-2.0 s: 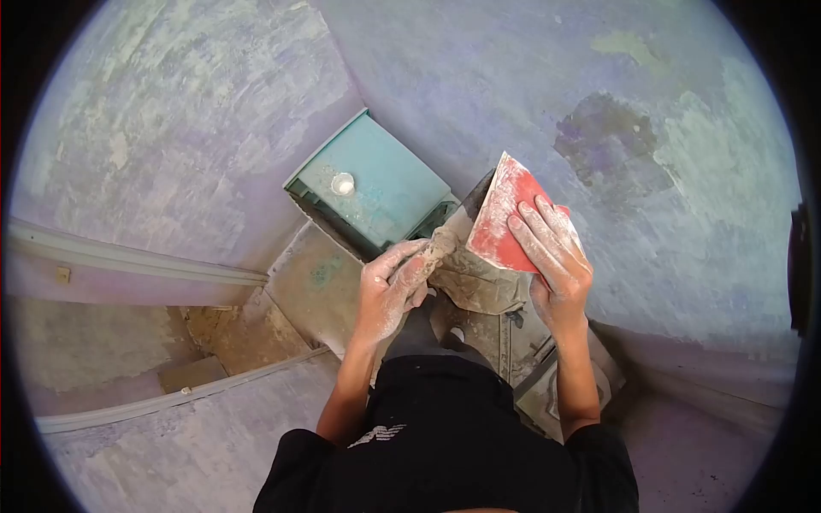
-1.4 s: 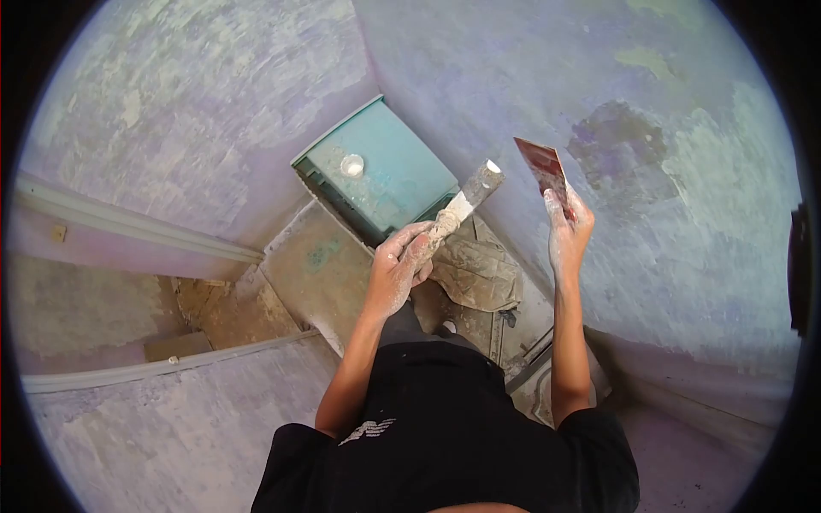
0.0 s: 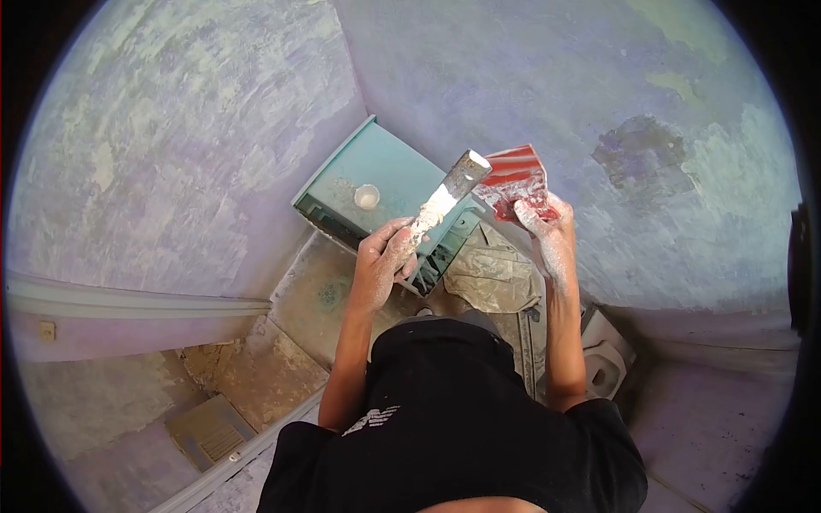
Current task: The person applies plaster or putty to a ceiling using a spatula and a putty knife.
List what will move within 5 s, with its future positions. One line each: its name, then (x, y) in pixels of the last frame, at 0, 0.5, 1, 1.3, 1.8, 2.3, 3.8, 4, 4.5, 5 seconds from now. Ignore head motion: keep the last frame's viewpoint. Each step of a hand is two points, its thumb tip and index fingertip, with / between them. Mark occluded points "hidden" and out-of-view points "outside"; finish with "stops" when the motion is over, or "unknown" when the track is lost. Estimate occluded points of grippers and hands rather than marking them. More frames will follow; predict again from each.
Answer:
red plastic spatula: (513, 182) (516, 173) (500, 186) (515, 180) (506, 182) (514, 172) (517, 198) (487, 222) (528, 179) (551, 184)
metal putty knife: (443, 201) (434, 197) (435, 193) (435, 194) (437, 192) (444, 202) (457, 203) (457, 200) (439, 202) (465, 192)
left hand: (404, 229)/(418, 220) (393, 224)/(412, 218) (396, 217)/(414, 214) (396, 218)/(413, 214) (399, 217)/(415, 212) (406, 221)/(423, 216) (421, 220)/(439, 221) (421, 217)/(440, 219) (397, 215)/(417, 218) (436, 207)/(451, 205)
right hand: (520, 203)/(515, 190) (523, 193)/(520, 182) (504, 204)/(502, 196) (522, 201)/(520, 191) (510, 203)/(506, 193) (524, 193)/(522, 179) (524, 210)/(520, 199) (498, 234)/(491, 220) (547, 214)/(527, 184) (566, 220)/(556, 186)

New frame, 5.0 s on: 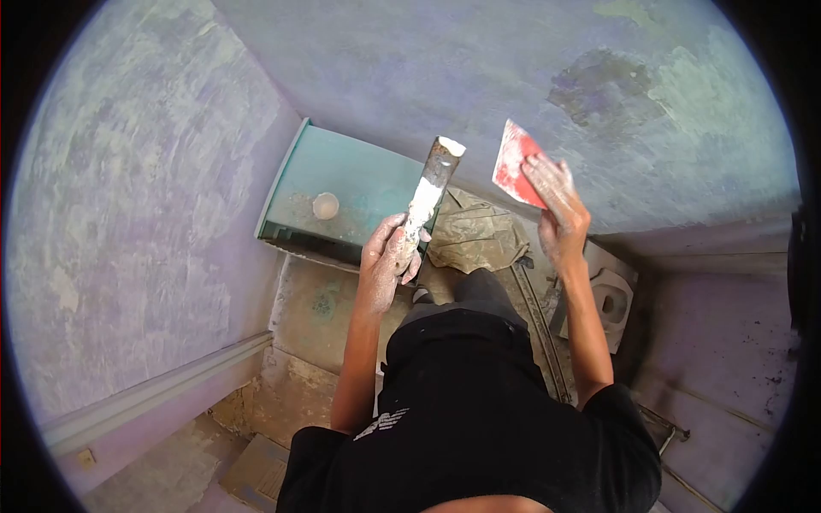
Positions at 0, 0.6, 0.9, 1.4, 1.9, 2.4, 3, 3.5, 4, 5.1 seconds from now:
red plastic spatula: (520, 164) (597, 183) (613, 170) (586, 148) (559, 128) (555, 119) (547, 113) (535, 119) (530, 109) (545, 69)
metal putty knife: (425, 200) (541, 165) (550, 155) (473, 187) (457, 184) (450, 189) (439, 187) (432, 188) (422, 191) (422, 201)
left hand: (398, 228)/(414, 218) (519, 179)/(517, 158) (531, 170)/(532, 152) (482, 197)/(469, 187) (463, 203)/(449, 192) (455, 208)/(442, 198) (446, 205)/(430, 197) (439, 207)/(423, 198) (429, 211)/(416, 200) (432, 218)/(416, 208)
right hand: (544, 198)/(526, 169) (615, 183)/(601, 170) (630, 168)/(617, 154) (597, 157)/(592, 151) (562, 133)/(559, 130) (561, 121)/(558, 118) (547, 112)/(548, 111) (532, 118)/(534, 115) (528, 104)/(530, 103) (543, 64)/(541, 59)

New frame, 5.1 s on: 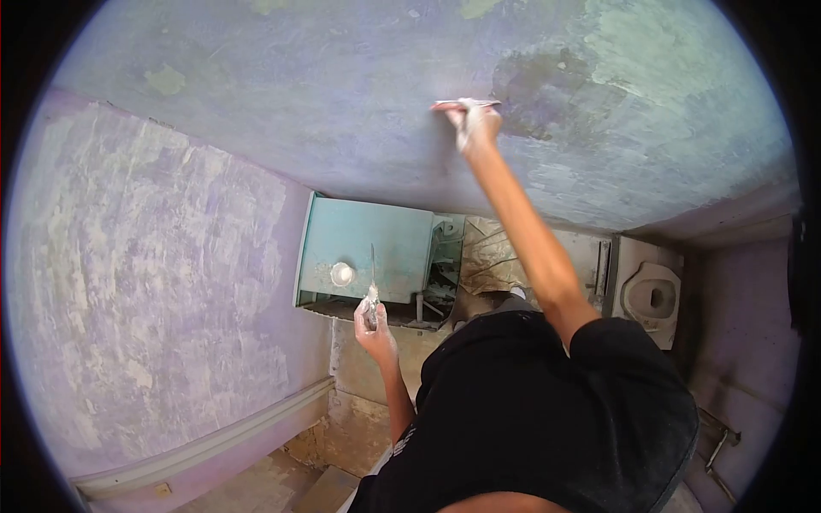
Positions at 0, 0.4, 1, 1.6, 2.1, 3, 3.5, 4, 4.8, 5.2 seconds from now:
red plastic spatula: (463, 105) (492, 151) (519, 162) (514, 170) (502, 183) (340, 366) (380, 328) (451, 241) (485, 150) (508, 154)
metal putty knife: (372, 290) (373, 292) (396, 269) (406, 270) (414, 270) (321, 391) (353, 346) (418, 249) (439, 195) (453, 195)
left hand: (382, 304)/(369, 296) (383, 307)/(371, 299) (403, 288)/(391, 279) (413, 287)/(401, 281) (418, 295)/(411, 287) (311, 413)/(324, 402) (337, 374)/(354, 362) (394, 282)/(412, 274) (415, 220)/(427, 219) (427, 220)/(440, 217)
right hand: (457, 101)/(456, 96) (492, 145)/(490, 146) (521, 158)/(516, 156) (517, 169)/(513, 166) (517, 198)/(510, 183) (349, 379)/(348, 367) (384, 332)/(373, 310) (457, 246)/(444, 225) (532, 170)/(492, 145) (536, 171)/(516, 152)

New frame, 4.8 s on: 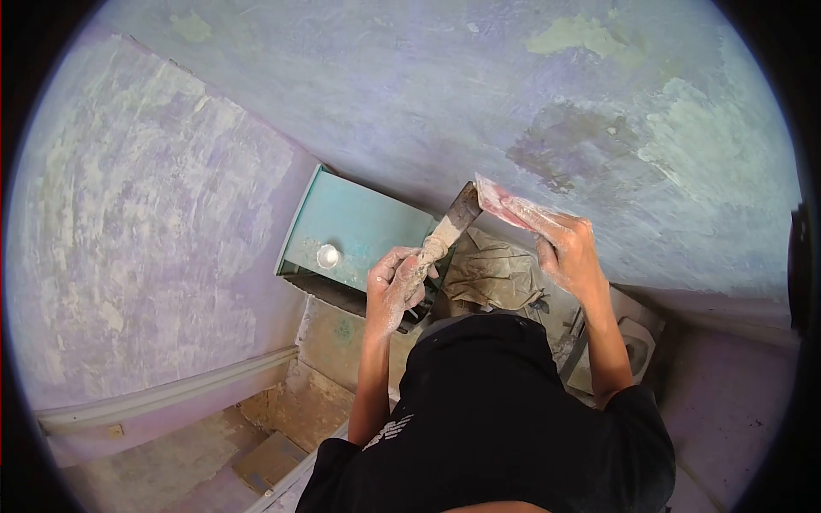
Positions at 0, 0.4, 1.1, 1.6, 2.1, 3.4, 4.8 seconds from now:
red plastic spatula: (504, 204) (526, 202) (587, 290) (574, 230) (572, 210) (536, 230) (264, 362)
metal putty knife: (443, 235) (457, 240) (525, 260) (443, 249) (412, 261) (405, 282) (237, 380)
left hand: (411, 257)/(424, 255) (423, 261)/(438, 257) (507, 279)/(510, 258) (444, 274)/(437, 260) (416, 285)/(410, 273) (399, 308)/(401, 296) (239, 393)/(234, 385)
right hand: (545, 237)/(514, 204) (548, 226)/(535, 202) (610, 296)/(601, 271) (585, 241)/(582, 234) (580, 217)/(579, 217) (547, 247)/(541, 241) (261, 354)/(258, 344)

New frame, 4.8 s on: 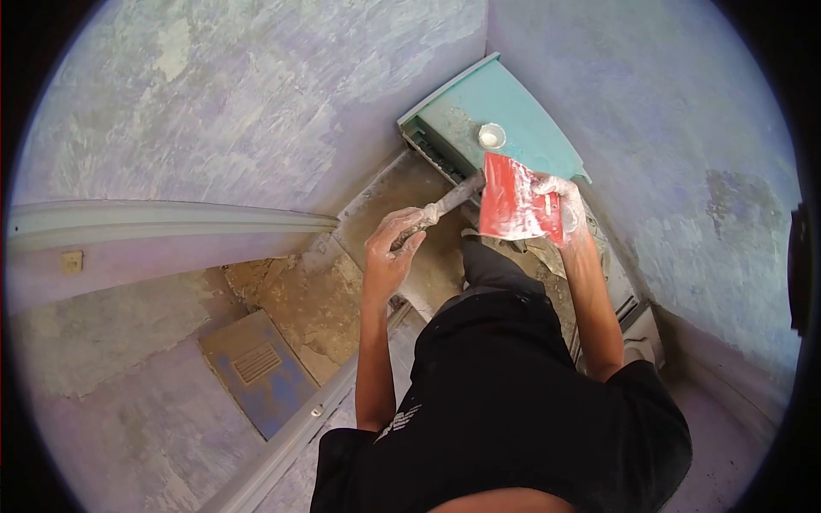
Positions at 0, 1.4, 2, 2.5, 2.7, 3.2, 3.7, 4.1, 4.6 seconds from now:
red plastic spatula: (520, 201) (498, 163) (514, 170) (502, 147) (499, 148) (498, 149) (506, 160) (501, 148) (509, 78)
metal putty knife: (436, 210) (495, 126) (492, 126) (496, 131) (494, 131) (487, 125) (483, 118) (484, 102) (477, 22)
left hand: (423, 234)/(420, 216) (491, 126)/(491, 124) (490, 126)/(486, 120) (493, 133)/(494, 129) (494, 133)/(493, 129) (487, 123)/(484, 120) (480, 111)/(475, 113) (473, 93)/(471, 97) (455, 9)/(460, 8)
right hand: (540, 188)/(517, 174) (503, 170)/(505, 172) (519, 175)/(521, 177) (505, 146)/(503, 149) (502, 147)/(501, 149) (500, 147)/(500, 150) (512, 163)/(515, 166) (513, 160)/(513, 157) (531, 92)/(533, 87)

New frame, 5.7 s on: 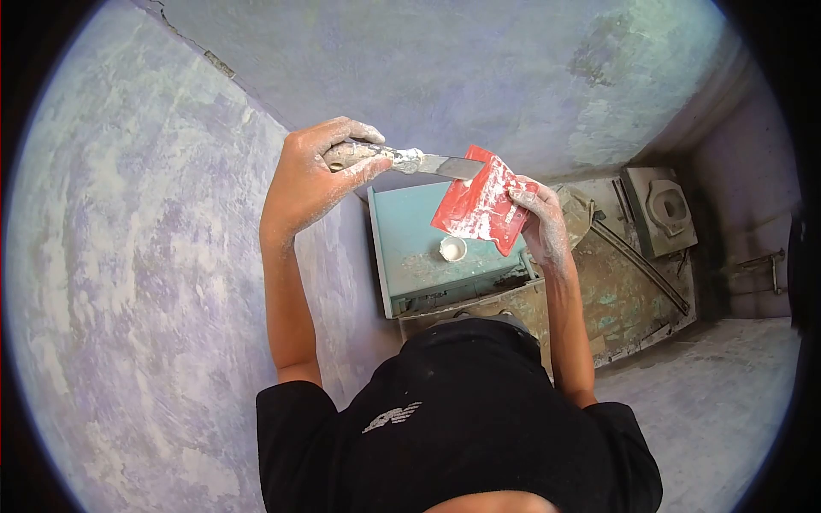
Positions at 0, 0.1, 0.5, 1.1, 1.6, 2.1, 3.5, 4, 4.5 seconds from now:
red plastic spatula: (485, 201) (486, 200) (497, 197) (496, 202) (490, 198) (533, 186) (553, 168) (598, 120) (639, 119)
metal putty knife: (407, 160) (408, 159) (402, 176) (396, 203) (412, 180) (419, 204) (416, 216) (475, 191) (619, 135)
left hand: (388, 165)/(377, 145) (387, 162)/(378, 141) (378, 193)/(375, 166) (365, 230)/(363, 202) (383, 214)/(374, 185) (394, 229)/(390, 206) (392, 232)/(409, 234) (468, 212)/(472, 206) (617, 143)/(629, 151)
right hand: (516, 190)/(505, 181) (518, 190)/(506, 181) (529, 182)/(516, 174) (525, 177)/(507, 167) (516, 172)/(501, 164) (559, 167)/(545, 156) (585, 169)/(575, 158) (623, 134)/(611, 127) (654, 125)/(645, 124)

